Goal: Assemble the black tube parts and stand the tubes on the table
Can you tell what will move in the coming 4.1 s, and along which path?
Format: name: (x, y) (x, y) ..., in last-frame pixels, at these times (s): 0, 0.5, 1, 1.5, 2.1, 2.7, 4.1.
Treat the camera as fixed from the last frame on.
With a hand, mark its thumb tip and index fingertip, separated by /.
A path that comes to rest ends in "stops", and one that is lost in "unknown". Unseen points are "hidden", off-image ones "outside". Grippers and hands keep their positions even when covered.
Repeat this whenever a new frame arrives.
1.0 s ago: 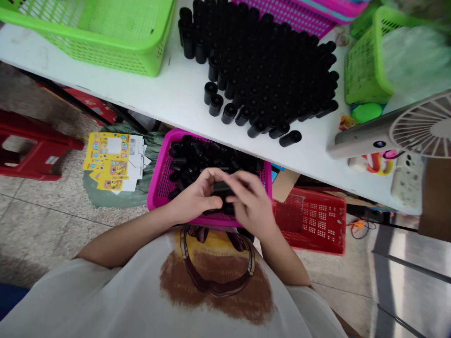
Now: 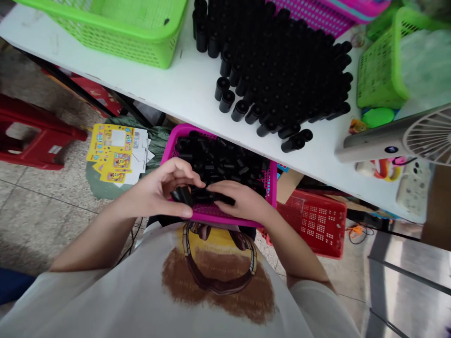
black plastic tube: (221, 197) (215, 199) (206, 204) (254, 166) (278, 139) stops
left hand: (192, 209)/(189, 180) (217, 227)/(217, 173) (213, 231)/(215, 162) (203, 173)/(198, 147) (197, 201)/(201, 187) (194, 199)/(203, 191) (205, 163)/(212, 161)
right hand: (217, 200)/(204, 192) (215, 208)/(209, 194) (209, 216)/(194, 196) (246, 170)/(245, 160) (279, 145)/(279, 129) (216, 192)/(207, 183) (217, 199)/(222, 189)

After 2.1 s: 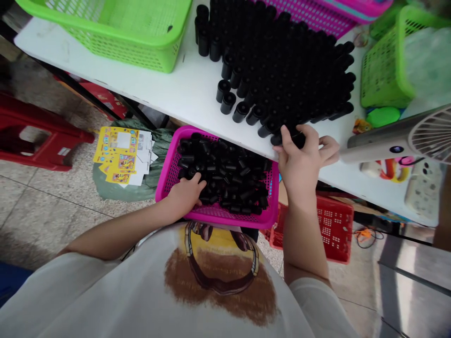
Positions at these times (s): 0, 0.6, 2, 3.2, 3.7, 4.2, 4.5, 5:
black plastic tube: hidden hidden (223, 193) (316, 152) stops
black plastic tube: hidden hidden hidden hidden (233, 172) (226, 172) (201, 109) (212, 102)
left hand: (199, 202)/(203, 188) (196, 200)/(205, 192) (206, 164)/(214, 162) (199, 168)/(185, 151) (213, 189)/(202, 161) (217, 190)/(216, 159) (204, 126)/(196, 92) (207, 183)/(210, 176)
right hand: (280, 146)/(280, 130) (218, 192)/(209, 184) (218, 199)/(222, 189) (263, 175)/(257, 163) (234, 180)/(235, 173) (217, 195)/(213, 172) (219, 198)/(202, 187) (214, 200)/(201, 189)

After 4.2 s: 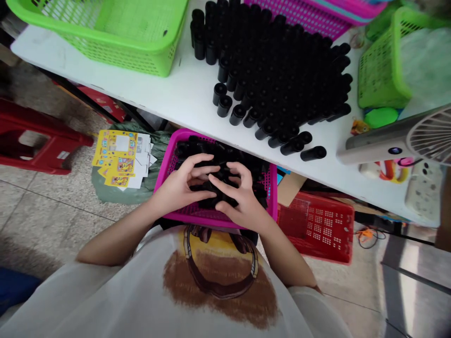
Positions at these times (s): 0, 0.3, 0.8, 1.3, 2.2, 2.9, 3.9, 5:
black plastic tube: (221, 177) (196, 112) (211, 104) stops
black plastic tube: hidden hidden hidden hidden (223, 198) (211, 195) (197, 102) (197, 102)
black plastic tube: hidden hidden hidden hidden (240, 197) (229, 193) (248, 196) (233, 190)
left hand: (214, 193)/(213, 162) (201, 129)/(192, 95) (205, 186)/(208, 179) (207, 212)/(209, 190) (222, 210)/(224, 190) (221, 206)/(211, 180) (208, 114)/(194, 81) (209, 185)/(205, 161)
right hand: (215, 199)/(210, 176) (218, 201)/(200, 190) (212, 202)/(200, 192) (214, 207)/(204, 195) (227, 204)/(248, 202) (229, 201)/(232, 208) (244, 199)/(244, 180) (233, 196)/(232, 177)

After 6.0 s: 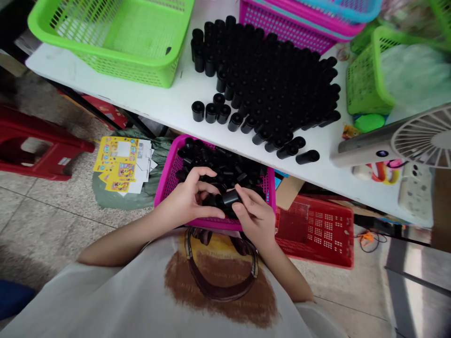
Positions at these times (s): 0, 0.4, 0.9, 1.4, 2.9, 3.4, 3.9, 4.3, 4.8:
black plastic tube: (230, 197) (224, 203) (190, 118) (198, 112) stops
black plastic tube: hidden hidden hidden hidden (230, 190) (230, 195) (244, 186) (229, 193) (228, 205)
left hand: (226, 214)/(213, 178) (227, 218)/(219, 182) (204, 125)/(180, 90) (203, 159)/(201, 146) (225, 204)/(229, 194) (224, 230)/(238, 186) (221, 234)/(228, 172) (219, 233)/(235, 175) (218, 238)/(238, 178)
right hand: (235, 202)/(230, 185) (230, 213)/(231, 191) (222, 209)/(219, 187) (208, 219)/(200, 213) (231, 195)/(225, 174) (234, 199)/(233, 186) (246, 191)/(242, 193) (228, 203)/(225, 198) (230, 212)/(224, 194)

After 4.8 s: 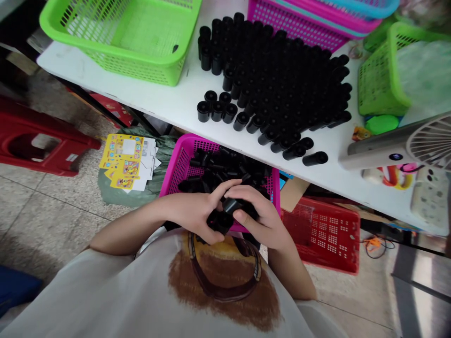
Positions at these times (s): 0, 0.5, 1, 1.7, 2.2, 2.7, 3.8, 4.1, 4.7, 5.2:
black plastic tube: (232, 206) (231, 208) (220, 219) (276, 155) stops
black plastic tube: hidden hidden hidden hidden (236, 201) (236, 200) (231, 196) (271, 180) (302, 158) (302, 158)
left hand: (221, 239)/(242, 179) (224, 240)/(244, 181) (221, 237)/(244, 184) (230, 199)/(233, 183) (213, 192)/(225, 168) (215, 184)/(223, 166) (224, 199)/(237, 178) (212, 190)/(205, 162) (209, 187)/(202, 164) (211, 188)/(211, 178)
right hand: (233, 213)/(228, 195) (238, 210)/(223, 192) (224, 235)/(208, 209) (272, 159)/(281, 141) (242, 189)/(242, 182) (230, 205)/(229, 188) (228, 213)/(229, 188) (259, 184)/(271, 174) (265, 179)/(276, 163) (232, 205)/(225, 197)

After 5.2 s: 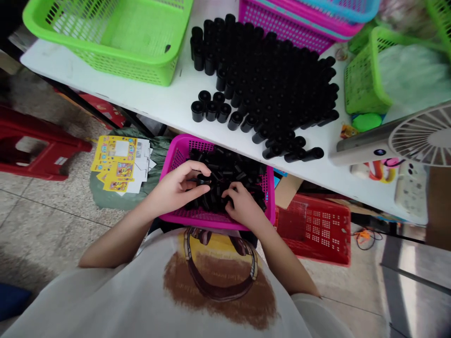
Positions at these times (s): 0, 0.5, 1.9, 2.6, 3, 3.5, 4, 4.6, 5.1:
black plastic tube: (228, 198) (237, 192) (180, 111) (184, 106) stops
left hand: (207, 187)/(207, 177) (214, 184)/(217, 173) (195, 121)/(166, 72) (197, 171)/(206, 153) (195, 170)/(210, 156) (192, 177)/(202, 164) (217, 219)/(236, 196) (213, 167)/(211, 164) (220, 172)/(222, 169)
right hand: (229, 204)/(221, 196) (229, 200)/(244, 186) (225, 193)/(221, 187) (231, 213)/(234, 202) (231, 216)/(234, 204) (234, 206)/(234, 194) (218, 203)/(215, 183) (228, 215)/(229, 210) (224, 206)/(234, 218)

